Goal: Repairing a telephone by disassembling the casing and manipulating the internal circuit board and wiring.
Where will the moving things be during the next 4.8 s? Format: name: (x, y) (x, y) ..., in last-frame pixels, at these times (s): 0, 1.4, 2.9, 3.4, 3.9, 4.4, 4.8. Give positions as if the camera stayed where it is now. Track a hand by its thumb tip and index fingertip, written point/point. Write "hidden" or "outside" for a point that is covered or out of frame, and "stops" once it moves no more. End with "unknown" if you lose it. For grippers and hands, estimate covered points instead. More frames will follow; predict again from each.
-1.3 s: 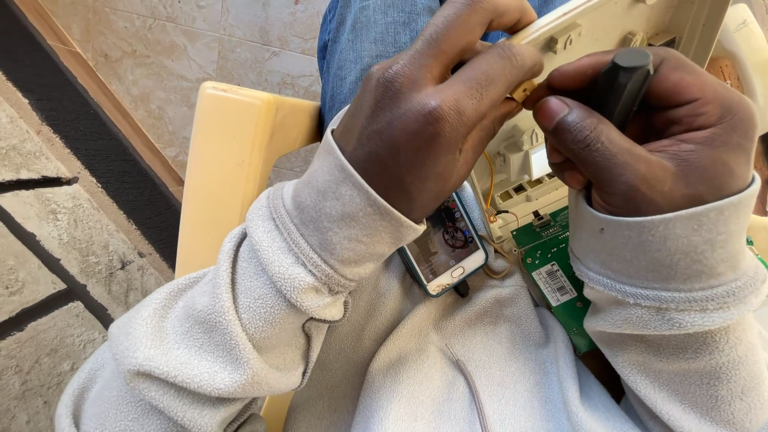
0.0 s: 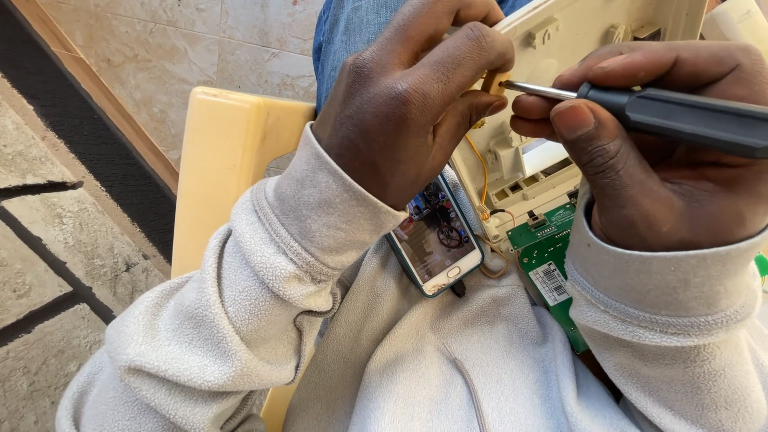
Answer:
black-handled screwdriver: (654, 113) (668, 114) (656, 109) (645, 139) (620, 166) (602, 182) (614, 169)
small yellow rubber microphone holder: (496, 83) (504, 90) hidden hidden (496, 101) hidden hidden
small microphone with yellow wire: (481, 162) (486, 164) (485, 183) (479, 172) (478, 171) (480, 187) (483, 190)
cream telephone casing: (570, 60) (585, 55) (575, 56) (563, 59) (565, 64) (575, 69) (578, 68)
left hand: (503, 81)/(497, 68) (510, 74)/(497, 78) (522, 68)/(536, 66) (508, 87)/(493, 87) (511, 96)/(498, 101) (506, 77)/(542, 43) (500, 85)/(539, 57)
right hand: (564, 106)/(613, 73) (555, 97)/(617, 81) (521, 94)/(588, 74) (530, 105)/(591, 85) (520, 121)/(582, 112) (508, 131)/(558, 119) (514, 121)/(563, 112)

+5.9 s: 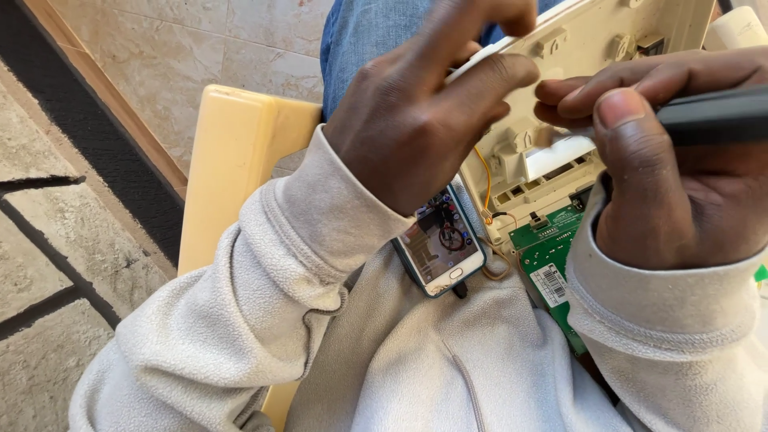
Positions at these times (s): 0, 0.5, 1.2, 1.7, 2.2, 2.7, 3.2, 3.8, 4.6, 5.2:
black-handled screwdriver: (696, 120) (661, 90) (675, 98) (734, 101) (666, 178) (629, 117) (632, 153) (649, 114) (655, 110) (653, 108)
small yellow rubber microphone holder: (542, 138) (553, 172) (524, 103) (520, 86) (513, 92) (507, 99) (529, 105) (554, 112) (542, 98) (536, 109)
cream telephone casing: (574, 60) (558, 70) (578, 49) (568, 58) (537, 111) (503, 174) (501, 177) (509, 173) (510, 161) (508, 169)
left hand: (507, 71)/(518, 71) (503, 118)/(518, 104) (553, 109)/(542, 75) (518, 94)/(538, 60) (505, 90)/(464, 116) (517, 126)/(487, 123) (525, 134)/(543, 131) (539, 134)/(533, 118) (535, 98)/(570, 74) (545, 132)/(560, 83)
right hand: (617, 91)/(645, 89) (741, 32)/(632, 78) (571, 94)/(623, 73) (715, 72)/(552, 93) (682, 217)/(641, 148) (664, 82)/(625, 125) (583, 94)/(569, 115) (579, 116)/(564, 114) (578, 95)/(567, 110) (567, 103)/(552, 103)

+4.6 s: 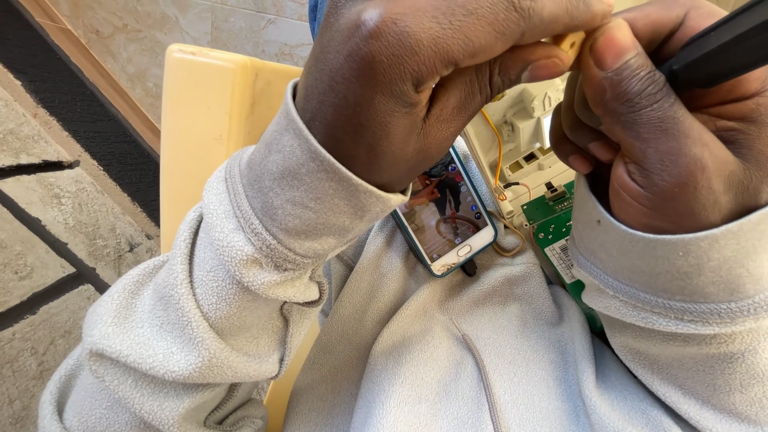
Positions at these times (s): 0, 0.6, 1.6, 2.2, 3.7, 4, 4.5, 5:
black-handled screwdriver: (718, 52) (715, 49) (723, 26) (727, 18) (672, 22) (679, 26) (670, 25) (668, 19)
small yellow rubber microphone holder: (570, 44) (561, 59) (571, 41) (574, 47) (529, 54) (531, 50) (532, 45) (533, 44)
cream telephone casing: (528, 126) (526, 136) (533, 85) (532, 94) (527, 110) (526, 111) (523, 112) (533, 105)
left hand: (562, 43)/(609, 7) (575, 87)/(596, 20) (480, 60)/(538, 11) (485, 61)/(507, 25) (503, 41)/(485, 62) (510, 43)/(503, 52) (497, 29)/(509, 40) (501, 21)/(509, 38)
right hand: (617, 37)/(599, 60) (602, 49)/(580, 53) (581, 53)/(586, 17) (597, 68)/(578, 6) (543, 60)/(540, 34) (543, 53)/(545, 28) (539, 60)/(544, 17) (539, 59)/(543, 19)

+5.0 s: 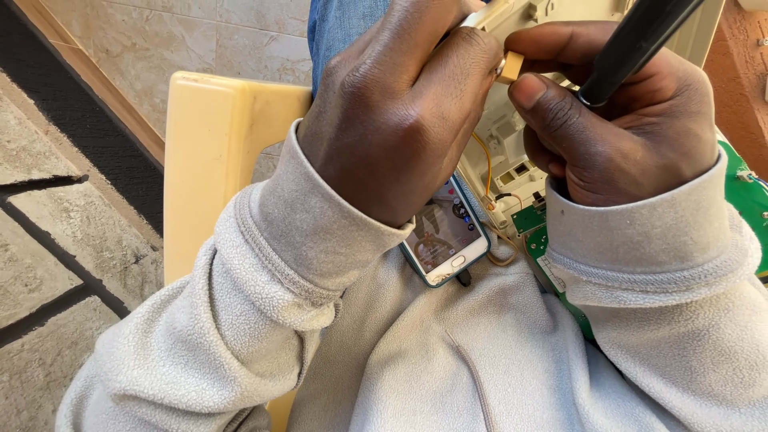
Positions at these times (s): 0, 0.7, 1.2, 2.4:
black-handled screwdriver: (634, 43) (631, 43) (631, 40) (607, 32)
small yellow rubber microphone holder: (511, 66) (508, 69) (508, 72) (491, 76)
left hand: (473, 50)/(480, 66) (478, 56)/(482, 64) (483, 62)/(468, 78) (483, 84)/(472, 68)
right hand: (516, 80)/(520, 42) (508, 85)/(517, 51) (509, 83)/(513, 50) (503, 90)/(502, 55)

